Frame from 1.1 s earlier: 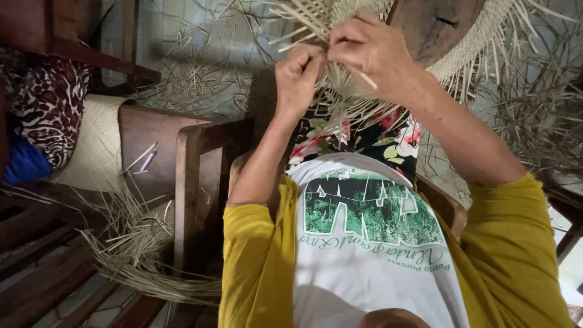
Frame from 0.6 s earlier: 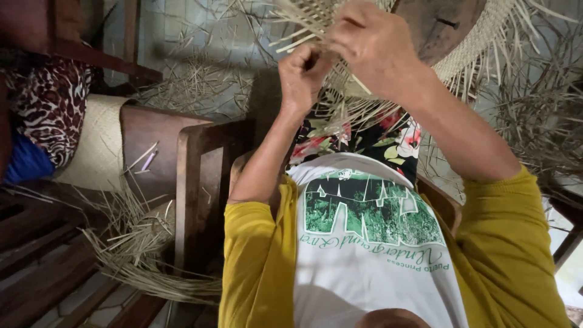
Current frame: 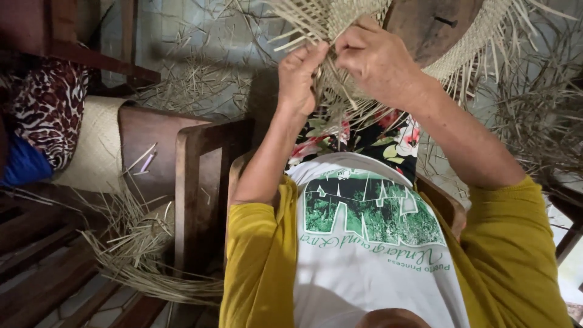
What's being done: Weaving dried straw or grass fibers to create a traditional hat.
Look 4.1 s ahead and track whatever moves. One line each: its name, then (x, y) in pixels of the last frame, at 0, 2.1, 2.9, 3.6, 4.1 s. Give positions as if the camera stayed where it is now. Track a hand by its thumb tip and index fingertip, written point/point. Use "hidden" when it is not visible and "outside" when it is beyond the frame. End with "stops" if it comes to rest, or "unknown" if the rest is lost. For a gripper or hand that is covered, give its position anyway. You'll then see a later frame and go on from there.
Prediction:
left hand: (325, 48)/(315, 65) (323, 53)/(316, 68) (321, 55)/(312, 69) (328, 48)/(322, 66) (328, 50)/(328, 48)
right hand: (334, 61)/(341, 66) (350, 51)/(330, 26) (321, 43)/(323, 47) (333, 38)/(329, 46) (331, 37)/(326, 31)

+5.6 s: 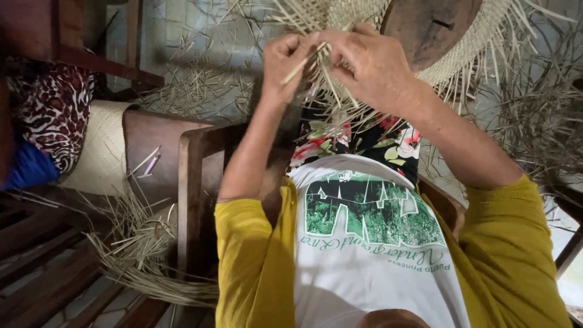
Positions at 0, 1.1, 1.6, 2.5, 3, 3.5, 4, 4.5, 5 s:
left hand: (317, 41)/(308, 62) (315, 52)/(319, 56) (313, 56)/(310, 66) (324, 51)/(314, 64) (322, 45)/(320, 59) (327, 47)/(323, 58) (324, 41)/(324, 53) (325, 45)/(316, 40) (319, 44)/(317, 41)
right hand: (330, 62)/(323, 45) (326, 41)/(334, 53) (330, 48)/(316, 47) (316, 42)/(320, 36) (334, 43)/(332, 49) (330, 34)/(327, 32) (329, 60)/(340, 62) (333, 42)/(323, 34) (329, 46)/(335, 48)

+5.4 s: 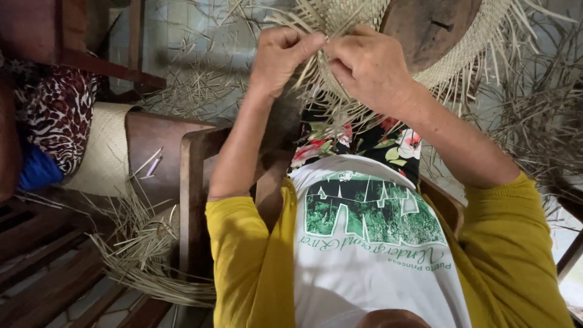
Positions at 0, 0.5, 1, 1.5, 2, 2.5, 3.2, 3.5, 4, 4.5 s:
left hand: (318, 39)/(307, 60) (314, 46)/(318, 48) (318, 45)/(313, 57) (314, 44)/(318, 57) (323, 47)/(319, 56) (324, 42)/(321, 55) (316, 47)/(321, 60) (323, 38)/(318, 56) (325, 47)/(322, 38) (316, 31)/(301, 54)
right hand: (327, 59)/(328, 54) (327, 52)/(337, 68) unknown

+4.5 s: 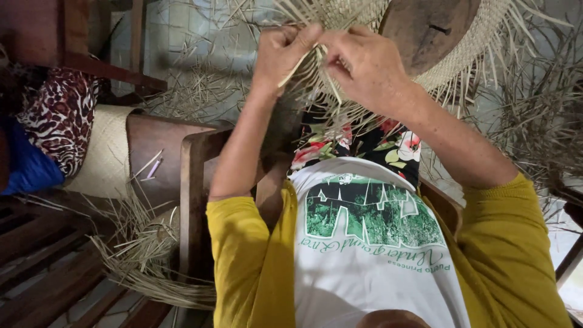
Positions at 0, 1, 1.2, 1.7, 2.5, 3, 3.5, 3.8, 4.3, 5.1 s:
left hand: (315, 34)/(301, 56) (318, 44)/(312, 58) (313, 51)/(312, 59) (324, 48)/(321, 52) (324, 43)/(316, 56) (323, 42)/(329, 36) (316, 43)/(315, 38) (323, 45)/(318, 36) (319, 33)/(297, 54) (318, 37)/(319, 40)
right hand: (325, 59)/(319, 46) (332, 42)/(323, 23) (310, 38)/(313, 34) (315, 25)/(325, 37) (310, 23)/(318, 30) (325, 31)/(326, 31) (339, 39)/(328, 34) (330, 33)/(323, 30) (316, 54)/(331, 46) (321, 43)/(336, 47)

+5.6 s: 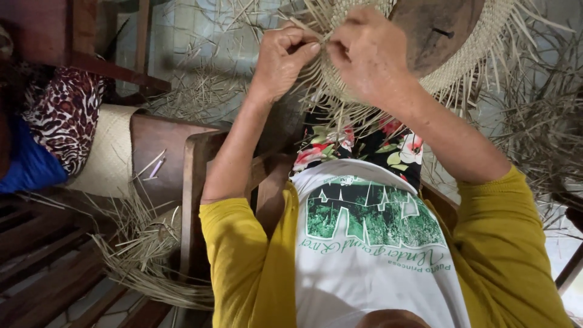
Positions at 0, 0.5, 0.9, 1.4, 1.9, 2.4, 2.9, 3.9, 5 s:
woven straw hat on wooden form: (418, 41) (418, 41) (419, 42) (418, 42) (419, 41) (421, 41) (411, 41) (377, 39) (400, 55)
left hand: (319, 45)/(322, 45) (323, 43)/(317, 53) (316, 44)/(322, 43) (320, 47)/(320, 51) (321, 37)/(323, 47) (331, 39)/(325, 50) (323, 35)/(302, 58) (313, 78)/(314, 84) (329, 86)/(325, 81)
right hand: (331, 41)/(337, 46) (335, 31)/(336, 30) (319, 41)/(328, 45) (327, 43)/(325, 38) (326, 46)/(332, 47) (326, 25)/(328, 24) (363, 79)/(363, 78) (407, 9)/(412, 5) (335, 78)/(324, 79)

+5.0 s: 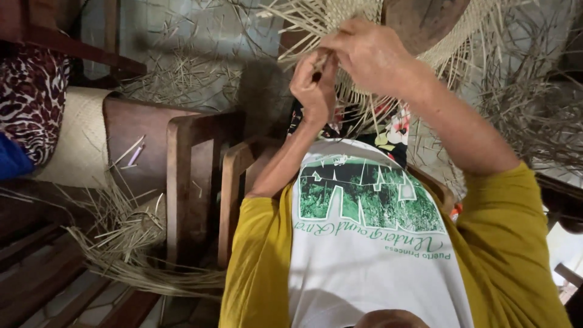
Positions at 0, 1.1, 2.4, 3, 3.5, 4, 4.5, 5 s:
left hand: (332, 57)/(329, 52) (327, 54)/(329, 45) (327, 53)/(319, 66) (324, 52)/(318, 66) (332, 49)/(320, 64) (326, 45)/(318, 57) (328, 51)/(324, 47) (317, 43)/(316, 54)
right hand: (340, 48)/(328, 49) (340, 60)/(345, 71) (327, 43)/(324, 47) (333, 46)/(335, 52) (338, 23)/(338, 40) (340, 55)/(343, 57) (334, 38)/(325, 38) (331, 56)/(334, 51)

